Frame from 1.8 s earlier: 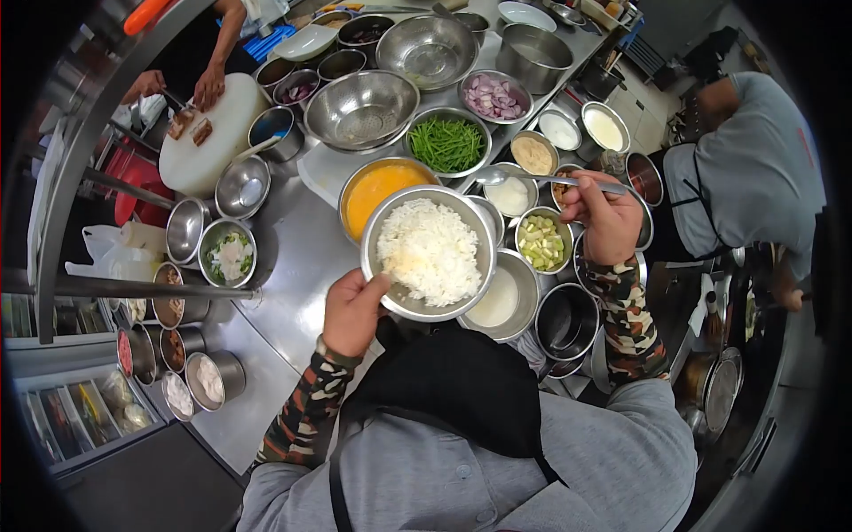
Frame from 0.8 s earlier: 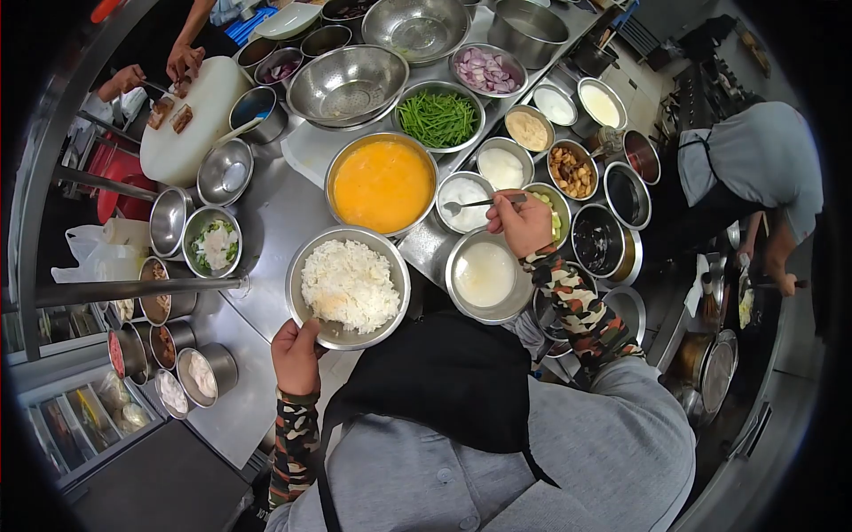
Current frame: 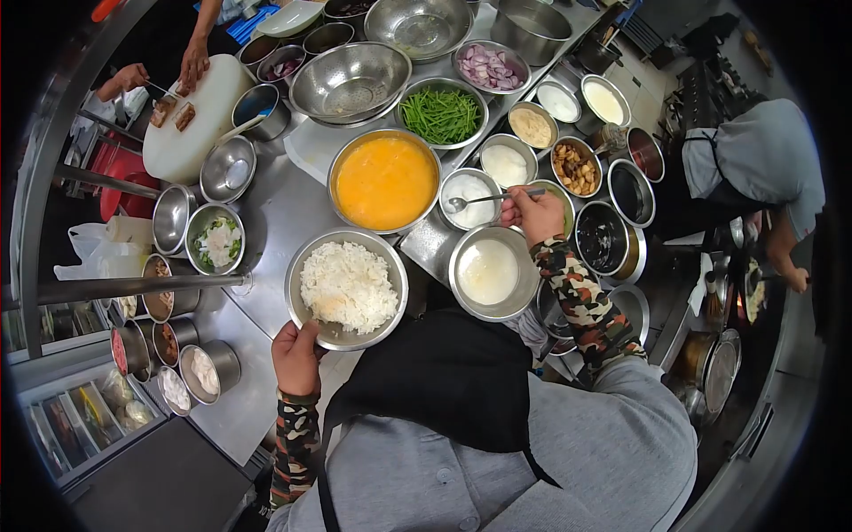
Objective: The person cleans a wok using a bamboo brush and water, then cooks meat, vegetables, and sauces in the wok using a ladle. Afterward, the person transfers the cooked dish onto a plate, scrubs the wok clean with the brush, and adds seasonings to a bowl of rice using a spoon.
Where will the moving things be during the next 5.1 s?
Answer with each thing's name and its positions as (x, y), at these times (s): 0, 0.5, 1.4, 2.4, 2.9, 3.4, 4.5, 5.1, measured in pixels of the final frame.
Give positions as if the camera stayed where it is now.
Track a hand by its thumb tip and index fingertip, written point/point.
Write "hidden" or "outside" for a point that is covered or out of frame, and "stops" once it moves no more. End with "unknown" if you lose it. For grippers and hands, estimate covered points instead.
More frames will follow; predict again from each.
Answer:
steel bowl of white rice: (346, 289) (344, 290) (318, 306) (308, 308) (331, 296) (333, 274) (342, 278) (332, 284)
metal spoon: (493, 198) (493, 197) (401, 261) (386, 252) (487, 200) (501, 197) (489, 196) (436, 244)
right hand: (514, 187)/(507, 191) (515, 188)/(509, 190) (447, 231)/(437, 233) (438, 232)/(431, 227) (517, 194)/(512, 192) (534, 197)/(528, 195) (512, 194)/(505, 194) (477, 230)/(468, 230)

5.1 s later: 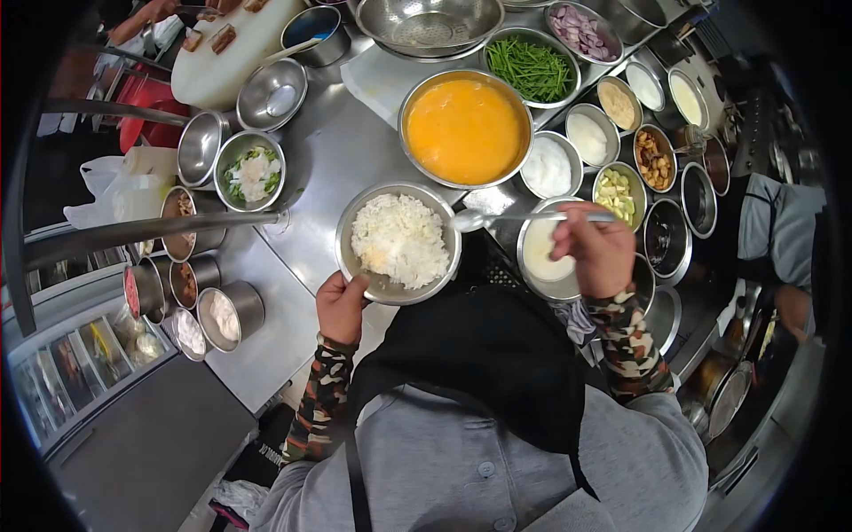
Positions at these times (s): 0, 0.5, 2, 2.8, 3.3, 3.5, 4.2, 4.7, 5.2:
steel bowl of white rice: (398, 243) (356, 233) (352, 224) stops
metal spoon: (527, 217) (563, 183) (591, 221) stops
bamboo wok brush: hidden hidden (567, 510) (572, 507) (567, 509) (561, 507) (548, 502) (556, 506) (557, 507)
left hand: (361, 274)/(366, 273) (330, 263)/(333, 260) (457, 360)/(459, 355) (574, 443)/(578, 434) (623, 456)/(624, 452) (612, 473)/(614, 470) (611, 504)/(616, 500) (598, 512)/(602, 501) (606, 493)/(606, 486)
right hand: (571, 210)/(559, 207) (578, 184)/(589, 172) (540, 411)/(553, 409) (554, 496)/(554, 508) (548, 501)/(539, 506) (541, 498)/(533, 501) (522, 496)/(519, 500) (533, 500)/(528, 501) (533, 500)/(531, 503)

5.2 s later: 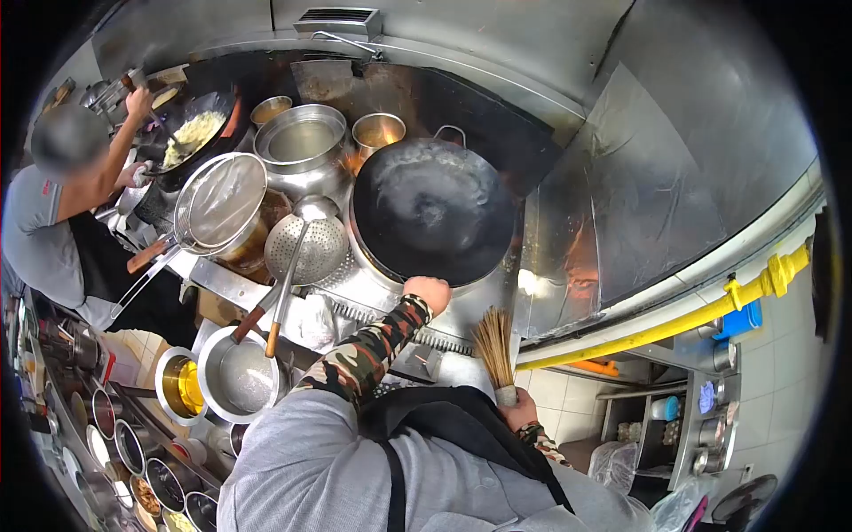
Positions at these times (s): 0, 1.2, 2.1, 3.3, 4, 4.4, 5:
bamboo wok brush: (498, 356) (495, 346) (483, 355) (506, 364) (504, 168) (506, 153) (405, 229)
left hand: (446, 288)/(437, 291) (412, 389)/(409, 371) unknown
right hand: (497, 405)/(508, 389) (492, 384)/(495, 381) (485, 375)/(493, 377) (465, 374)/(469, 363) (482, 201)/(493, 191) (493, 196)/(506, 182) (444, 240)/(448, 232)

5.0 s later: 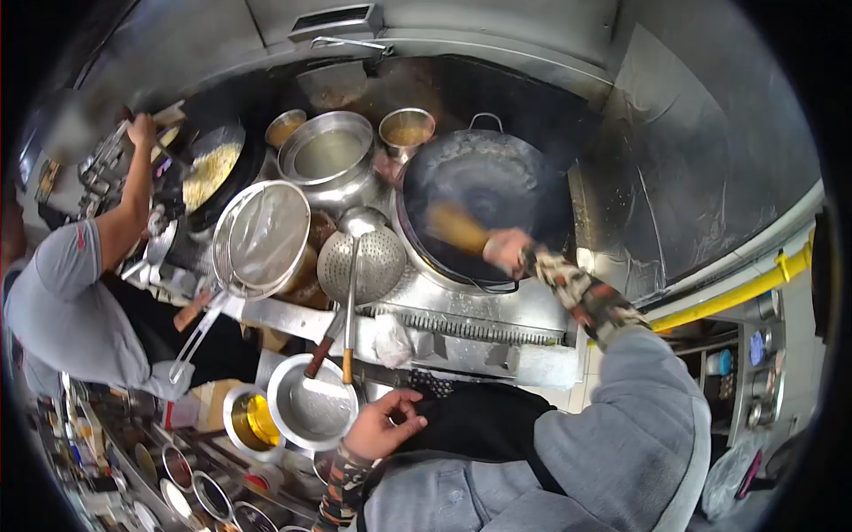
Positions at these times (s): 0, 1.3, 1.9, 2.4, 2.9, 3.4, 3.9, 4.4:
bamboo wok brush: (463, 231) (513, 205) (583, 298) (560, 316) stops
long steel ladle with wooden handle: (353, 286) (353, 286) (352, 294) (393, 282) (328, 415) (288, 428) stops
left hand: (418, 422)/(416, 400) (522, 410)/(517, 394) (353, 371)/(347, 369) (435, 381)/(442, 385) outside/(357, 530) outside outside outside/(373, 526)
right hand: (506, 237)/(508, 228) (549, 273)/(552, 235) (568, 334)/(585, 318) (438, 367)/(434, 351) (368, 469)/(362, 462) (300, 456)/(304, 451) (297, 464)/(299, 450) (311, 453)/(310, 459)

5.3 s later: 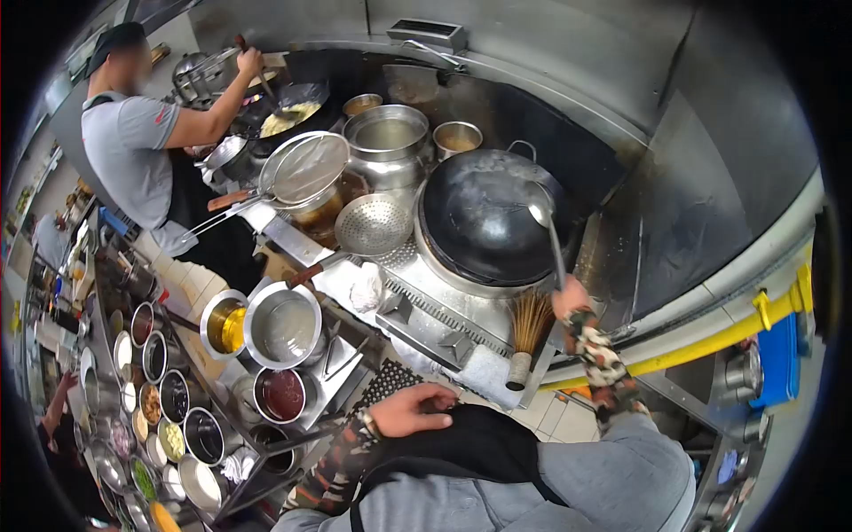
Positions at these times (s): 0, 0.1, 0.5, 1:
long steel ladle with wooden handle: (555, 253) (555, 269) (417, 338) outside
left hand: (447, 422)/(454, 397) (426, 426)/(431, 404) (367, 462)/(363, 446) outside
right hand: (556, 289)/(561, 284) (559, 304)/(562, 300) (476, 377)/(453, 368) (203, 517)/(198, 513)

